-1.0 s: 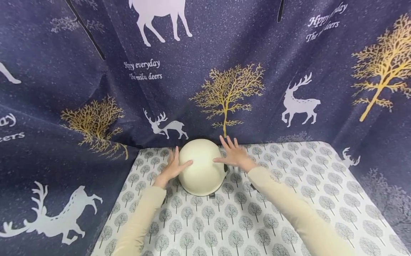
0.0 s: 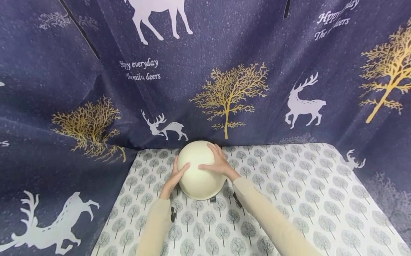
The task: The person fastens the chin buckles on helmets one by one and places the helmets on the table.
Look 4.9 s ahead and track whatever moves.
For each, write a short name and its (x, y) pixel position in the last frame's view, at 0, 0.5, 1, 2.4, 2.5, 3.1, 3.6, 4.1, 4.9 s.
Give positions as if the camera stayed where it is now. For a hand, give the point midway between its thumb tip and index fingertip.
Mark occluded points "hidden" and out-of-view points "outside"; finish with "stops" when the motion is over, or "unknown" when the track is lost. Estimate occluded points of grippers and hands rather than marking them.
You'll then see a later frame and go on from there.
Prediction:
cream helmet with chin strap: (202, 170) (202, 170) (203, 171) (204, 176) (206, 177) (214, 180) (217, 181) (219, 177) (215, 176)
left hand: (181, 160) (181, 161) (183, 159) (185, 162) (188, 163) (196, 165) (199, 167) (203, 165) (203, 162)

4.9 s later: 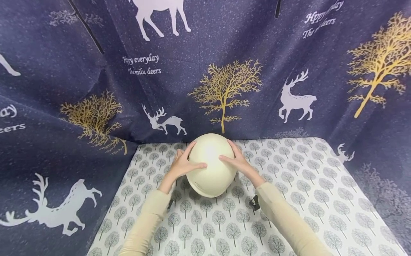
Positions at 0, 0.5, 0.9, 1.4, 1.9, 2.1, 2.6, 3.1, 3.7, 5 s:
cream helmet with chin strap: (212, 165) (212, 164) (215, 162) (218, 163) (218, 163) (215, 163) (215, 163) (218, 162) (222, 162) (216, 161)
left hand: (200, 153) (201, 151) (207, 149) (210, 152) (208, 151) (207, 150) (211, 149) (214, 147) (220, 147) (217, 150)

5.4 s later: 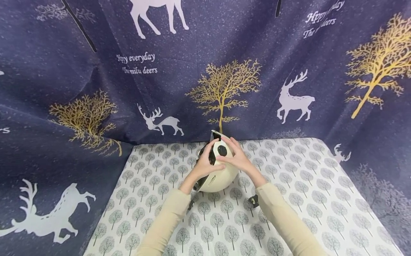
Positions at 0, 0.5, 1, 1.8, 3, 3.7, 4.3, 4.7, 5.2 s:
left hand: (221, 152) (223, 153) (220, 160) (210, 167) (202, 167) (200, 167) (200, 169) stops
right hand: (219, 147) (222, 147) (227, 145) (228, 146) (237, 146) (242, 147) (242, 149) (241, 151) (248, 153)

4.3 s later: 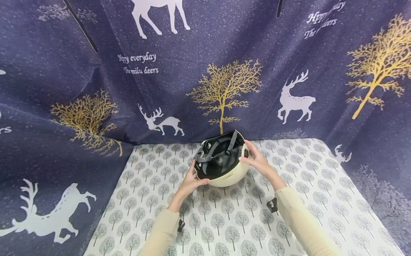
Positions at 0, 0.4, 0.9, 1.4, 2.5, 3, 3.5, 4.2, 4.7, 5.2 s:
cream helmet with chin strap: (222, 159) (219, 159) (222, 159) (225, 161) (229, 163) stops
left hand: (201, 169) (200, 170) (199, 170) (202, 168) (201, 166) (197, 163) (194, 163) (195, 162) (197, 159) (198, 157)
right hand: (243, 149) (242, 151) (249, 154) (250, 154) (253, 151) (250, 146) (236, 149) (216, 156) (209, 159) (206, 162)

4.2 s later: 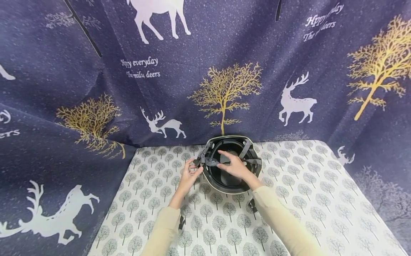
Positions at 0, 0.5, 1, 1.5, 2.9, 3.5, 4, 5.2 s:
left hand: (197, 163) (199, 160) (200, 159) (199, 161) (197, 164) (198, 163) (198, 163) (193, 155)
right hand: (217, 158) (210, 161) (207, 164) (210, 169) (217, 165) (216, 165) (209, 170) (211, 171)

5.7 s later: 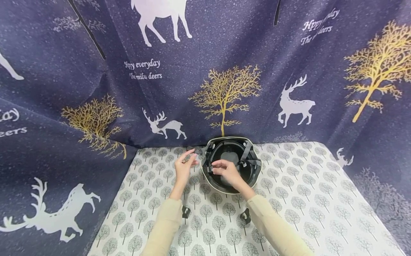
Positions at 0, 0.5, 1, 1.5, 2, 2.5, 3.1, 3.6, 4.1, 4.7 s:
left hand: (193, 153) (188, 147) (192, 150) (197, 149) (201, 150) (204, 152) (210, 154) (215, 159) (217, 163) (214, 159)
right hand: (212, 168) (215, 162) (216, 158) (220, 157) (220, 154) (218, 152) (218, 152) (220, 157) (218, 161) (221, 158)

